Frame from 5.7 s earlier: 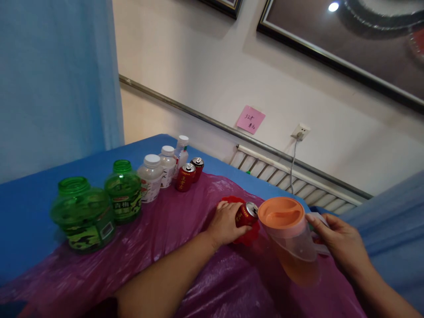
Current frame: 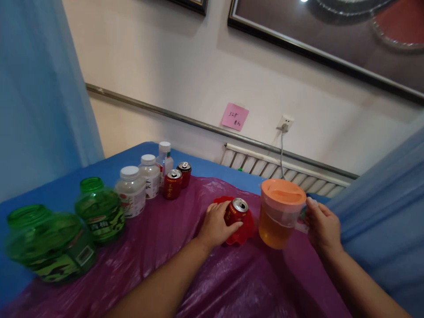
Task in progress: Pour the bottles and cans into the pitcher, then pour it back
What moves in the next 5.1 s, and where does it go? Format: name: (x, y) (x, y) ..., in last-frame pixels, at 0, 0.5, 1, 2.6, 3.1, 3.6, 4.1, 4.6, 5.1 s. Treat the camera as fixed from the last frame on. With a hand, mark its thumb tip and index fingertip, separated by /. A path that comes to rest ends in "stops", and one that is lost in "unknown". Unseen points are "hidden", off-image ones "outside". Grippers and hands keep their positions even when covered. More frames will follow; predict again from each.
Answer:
red drink can: (236, 212) (233, 211) (232, 209) (340, 238) (339, 239) (346, 247) stops
left hand: (240, 225)/(235, 204) (236, 220)/(234, 199) (237, 216)/(233, 198) (244, 220)/(245, 202) (244, 218)/(245, 202) (237, 202)/(234, 188) (221, 177)/(215, 168) (185, 181)/(177, 172) (186, 183)/(182, 166)
right hand: (308, 200)/(311, 213) (316, 212)/(313, 224) (334, 227)/(338, 226) (339, 231)/(348, 232) (338, 231)/(353, 235) outside/(204, 297) outside/(189, 309) outside/(191, 311) outside/(216, 310)

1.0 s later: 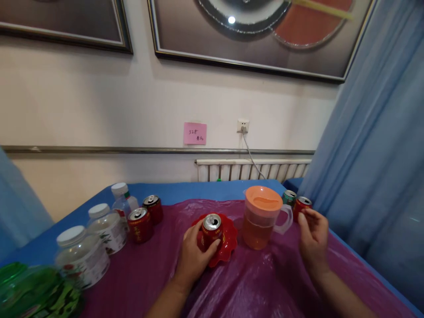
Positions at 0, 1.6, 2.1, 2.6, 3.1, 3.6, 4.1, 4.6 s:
red drink can: (211, 231) (320, 218) (318, 219) (324, 226) stops
red drink can with gold lettering: (140, 225) (140, 225) (140, 225) (140, 225) (140, 225) (140, 225) (140, 225) (151, 227)
left hand: (215, 238)/(207, 220) (221, 241)/(217, 221) (220, 239)/(218, 221) (205, 227)/(200, 213) (176, 211)/(169, 202) (143, 226)/(135, 218) (155, 223)/(147, 207) (157, 222)/(150, 211)
right hand: (300, 215)/(305, 211) (315, 212)/(324, 210) (314, 213)/(328, 211) outside outside outside outside outside

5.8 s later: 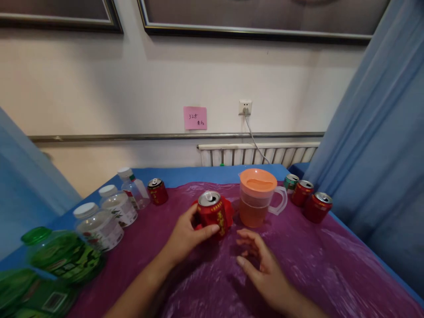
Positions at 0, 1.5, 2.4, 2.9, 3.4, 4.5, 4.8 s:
clear pitcher with orange lid: (256, 198) (256, 198) (255, 202) hidden hidden (247, 214) (247, 214)
red drink can with gold lettering: (212, 215) (200, 203) (202, 207) (204, 210) (205, 213) stops
left hand: (220, 227)/(214, 207) (207, 209)/(197, 196) (209, 216)/(201, 202) (212, 221)/(205, 204) (214, 225)/(207, 207) stops
right hand: (238, 258)/(239, 235) (283, 192)/(290, 192) (272, 182)/(278, 191) unknown

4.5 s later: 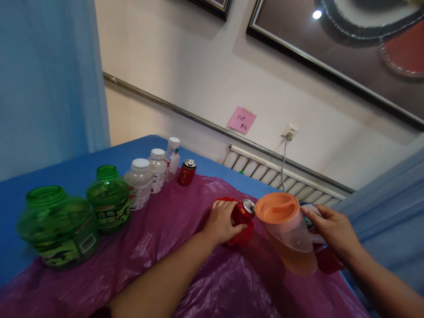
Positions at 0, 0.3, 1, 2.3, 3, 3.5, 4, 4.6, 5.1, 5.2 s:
clear pitcher with orange lid: (287, 232) (287, 232) (286, 232) (286, 232) (285, 232) (284, 232) (286, 226) (287, 220) (295, 222) (295, 222)
left hand: (245, 228)/(240, 208) (245, 228)/(240, 209) (244, 227)/(240, 208) (245, 228)/(240, 209) (245, 228)/(239, 209) (244, 228)/(239, 209) (243, 224)/(238, 205) (242, 222)/(240, 201) (241, 214)/(237, 196) (242, 213)/(236, 195)

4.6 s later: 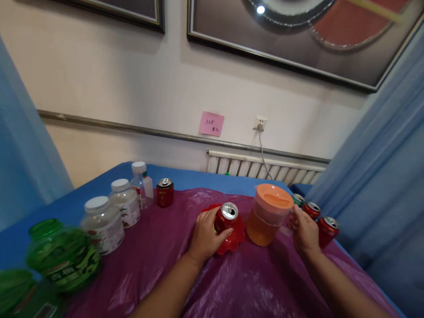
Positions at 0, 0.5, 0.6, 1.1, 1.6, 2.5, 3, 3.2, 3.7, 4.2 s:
red drink can with gold lettering: (226, 219) (222, 214) (223, 213) (237, 227) (294, 245) (357, 256) (357, 256) (357, 256) (357, 256) hidden
left hand: (228, 229)/(222, 209) (226, 222)/(218, 205) (226, 220)/(218, 203) (235, 238)/(232, 213) (236, 238)/(235, 212) (226, 218)/(223, 203) (207, 205)/(201, 192) (193, 196)/(187, 186) (155, 248)/(146, 235) outside
right hand: (295, 206)/(296, 219) (298, 209)/(293, 215) (305, 214)/(302, 215) (255, 257)/(263, 231) (286, 253)/(294, 231) (335, 267)/(334, 255) outside outside outside outside

